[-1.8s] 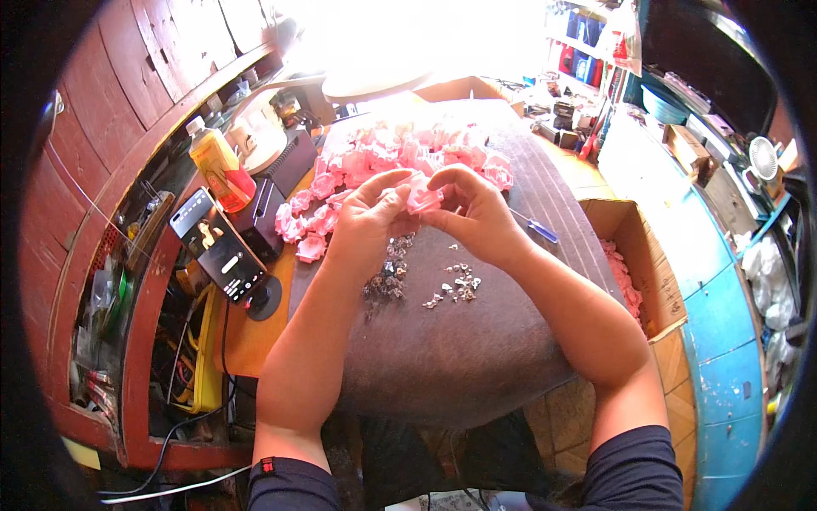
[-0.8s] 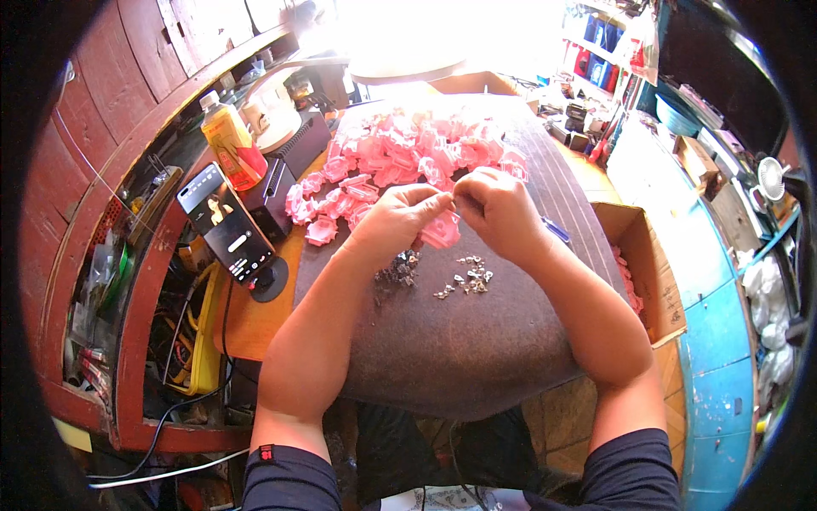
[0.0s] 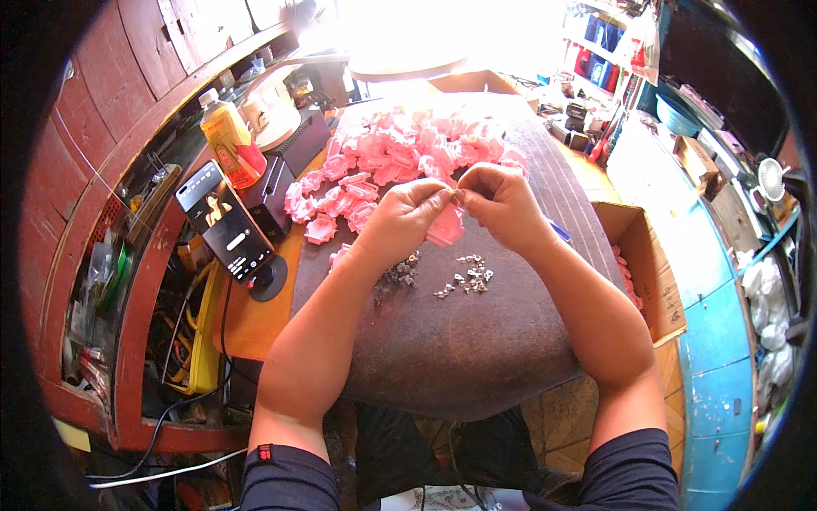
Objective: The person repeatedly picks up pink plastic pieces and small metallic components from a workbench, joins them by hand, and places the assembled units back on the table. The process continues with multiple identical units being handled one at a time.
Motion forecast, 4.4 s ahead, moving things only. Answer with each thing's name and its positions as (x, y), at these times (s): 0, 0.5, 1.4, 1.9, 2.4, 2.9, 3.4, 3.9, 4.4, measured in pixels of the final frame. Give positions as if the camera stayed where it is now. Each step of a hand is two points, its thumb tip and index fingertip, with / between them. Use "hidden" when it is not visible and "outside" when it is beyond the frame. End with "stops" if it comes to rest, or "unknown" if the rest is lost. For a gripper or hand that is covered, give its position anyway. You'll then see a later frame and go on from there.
pink plastic piece: (444, 226) (443, 196) (444, 194) (435, 197) (438, 196) (436, 189) (410, 173) (430, 234) hidden
left hand: (449, 196)/(457, 197) (429, 193)/(438, 170) (433, 194)/(440, 172) (440, 201)/(432, 176) (447, 198)/(439, 176) (440, 187)/(431, 161) (399, 165)/(401, 153) (442, 219)/(442, 210) (444, 220)/(442, 212)
right hand: (455, 197)/(457, 198) (457, 198)/(457, 201) (459, 197)/(469, 198) (451, 192)/(447, 193) (448, 205)/(447, 205) (452, 195)/(446, 197) (428, 256)/(431, 249) (451, 210)/(452, 206) (455, 211)/(456, 211)

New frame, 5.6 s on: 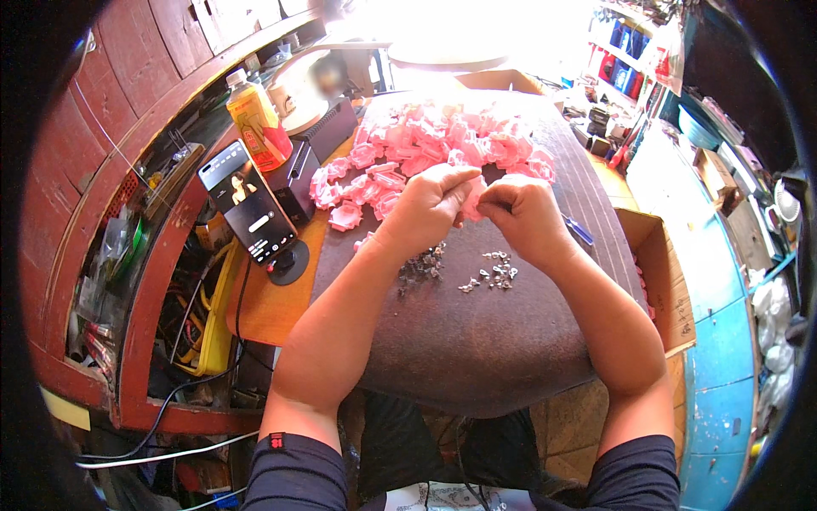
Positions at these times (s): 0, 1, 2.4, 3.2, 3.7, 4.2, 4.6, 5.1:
pink plastic piece: (472, 197) (466, 187) (557, 121) hidden hidden hidden hidden hidden
pink plastic piece: hidden hidden hidden (433, 160) (452, 205) (462, 221) (470, 215) (467, 187)
left hand: (470, 188)/(476, 176) (459, 183)/(469, 169) (376, 143)/(375, 138) (429, 156)/(420, 148) (452, 190)/(455, 191) (467, 202)/(471, 204) (467, 194)/(474, 199) (465, 187)/(463, 170)
right hand: (484, 208)/(485, 208) (478, 208)/(483, 210) (566, 130)/(549, 138) (500, 249)/(500, 242) (494, 208)/(496, 207) (480, 211)/(478, 206) (477, 197)/(475, 198) (484, 196)/(481, 197)

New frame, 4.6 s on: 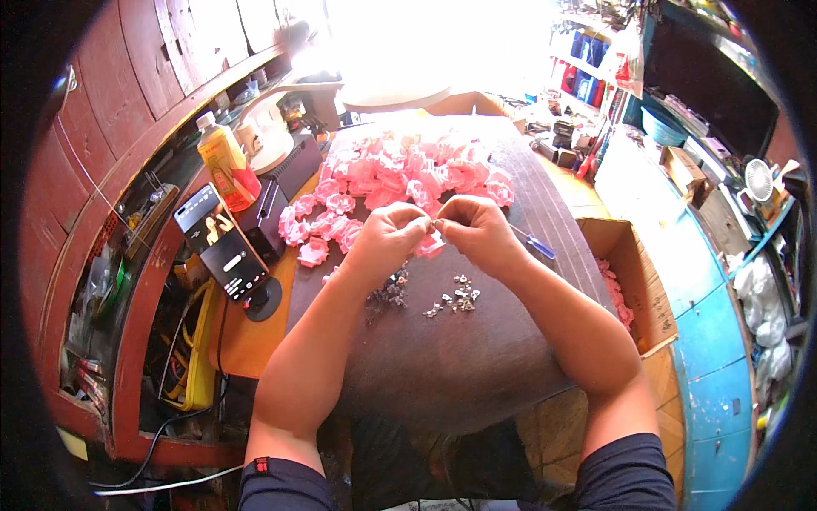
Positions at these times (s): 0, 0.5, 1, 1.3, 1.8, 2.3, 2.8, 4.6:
pink plastic piece: (430, 243) (425, 216) (429, 222) (432, 224) (429, 219) (426, 223) (427, 220) (408, 222)
left hand: (425, 223)/(433, 226) (423, 217)/(421, 199) (434, 216)/(430, 203) (437, 222)/(432, 206) (430, 216)/(426, 200) (426, 230)/(421, 207) stops
right hand: (436, 225)/(434, 226) (442, 223)/(439, 225) (446, 229)/(452, 228) (443, 228)/(452, 227) (442, 214)/(443, 221) (435, 225)/(437, 224) (435, 226)/(435, 224) (438, 213)/(433, 218)

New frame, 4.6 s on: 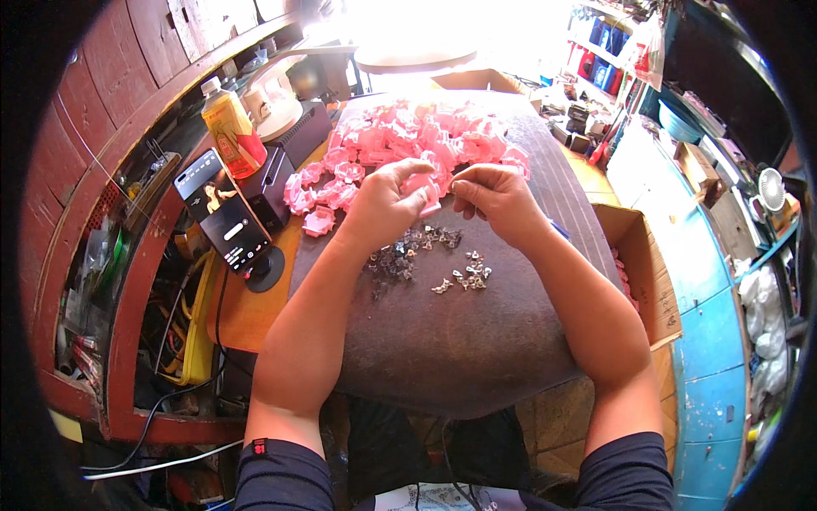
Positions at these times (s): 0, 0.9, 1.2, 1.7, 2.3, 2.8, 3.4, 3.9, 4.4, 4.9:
pink plastic piece: (421, 193) (431, 232) (432, 234) (440, 199) (443, 204) (438, 193) (440, 197) (448, 178) (441, 182) (448, 179)
left hand: (431, 192)/(431, 174) (449, 206)/(450, 206) (450, 208)/(453, 208) (432, 188)/(441, 176) (444, 194)/(449, 182) (429, 184)/(438, 171) (432, 186)/(443, 176) (451, 190)/(453, 158) (443, 196)/(441, 163) (442, 180)/(434, 147)
right hand: (454, 185)/(448, 191) (462, 182)/(459, 193) (460, 197)/(459, 199) (461, 192)/(460, 193) (443, 213)/(450, 213) (451, 213)/(450, 209) (454, 223)/(453, 217) (455, 188)/(456, 201) (453, 188)/(452, 200) (460, 179)/(460, 192)

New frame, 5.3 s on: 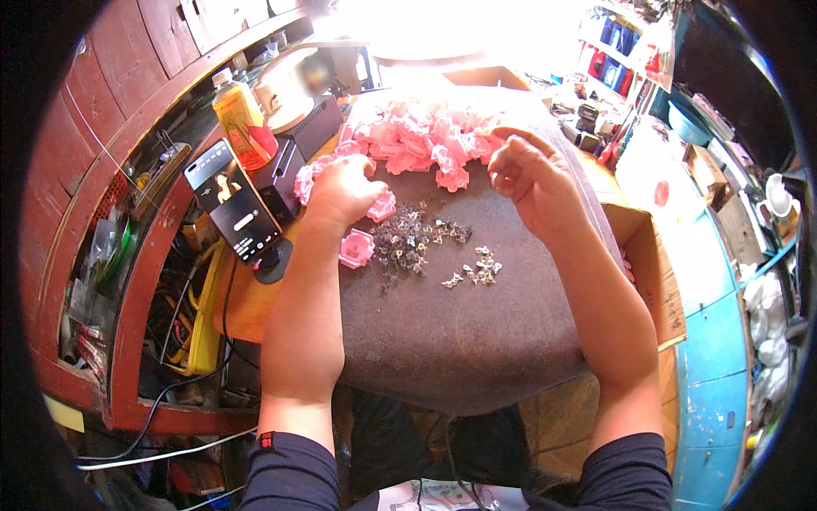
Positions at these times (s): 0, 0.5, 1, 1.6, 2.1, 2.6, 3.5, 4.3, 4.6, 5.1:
pink plastic piece: hidden (396, 186) (413, 164) (444, 214) (449, 225) (451, 194) (451, 190) (450, 178) (449, 177) (428, 159)
left hand: (381, 187)/(368, 174) (404, 197)/(391, 179) (391, 135)/(421, 153) (462, 197)/(459, 197) (466, 208)/(461, 202) (454, 185)/(457, 176) (450, 178)/(459, 175) (454, 186)/(457, 159) (449, 187)/(454, 156) (429, 166)/(423, 139)
right hand: (515, 139)/(499, 135) (474, 219)/(472, 209) (478, 228)/(477, 224) (470, 195)/(469, 175) (469, 202)/(469, 199) (466, 210)/(469, 205) (466, 202)/(463, 200) (468, 180)/(462, 187) (465, 181)/(464, 186) (472, 205)/(479, 201)

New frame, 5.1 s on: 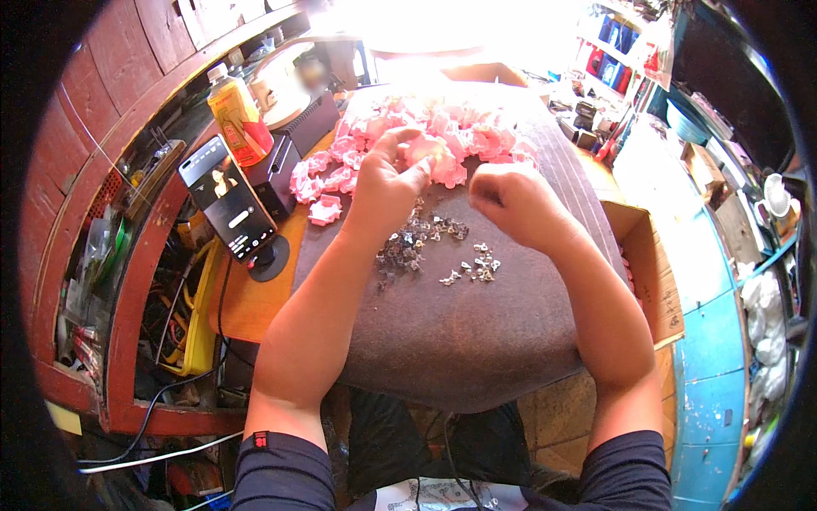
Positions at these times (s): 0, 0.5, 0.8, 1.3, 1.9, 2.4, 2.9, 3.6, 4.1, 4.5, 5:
pink plastic piece: (425, 155) (432, 161) (449, 189) (457, 230) (446, 211) (444, 211) (446, 212) (452, 230) stops
left hand: (426, 162)/(420, 135) (433, 166)/(427, 143) (446, 183)/(445, 166) (466, 208)/(464, 201) (455, 193)/(448, 184) (453, 193)/(444, 184) (453, 193)/(446, 187) (462, 215)/(460, 206) (461, 210)/(459, 200) (464, 214)/(463, 203) (463, 207)/(466, 204)
right hand: (470, 201)/(476, 198) (489, 235)/(491, 232) (481, 190)/(483, 197) (473, 194)/(476, 198) (491, 207)/(494, 204) (483, 229)/(481, 225) (480, 231)/(482, 230) (480, 207)/(479, 205) (466, 201)/(463, 201) (470, 202)/(470, 205) (475, 202)/(473, 201)

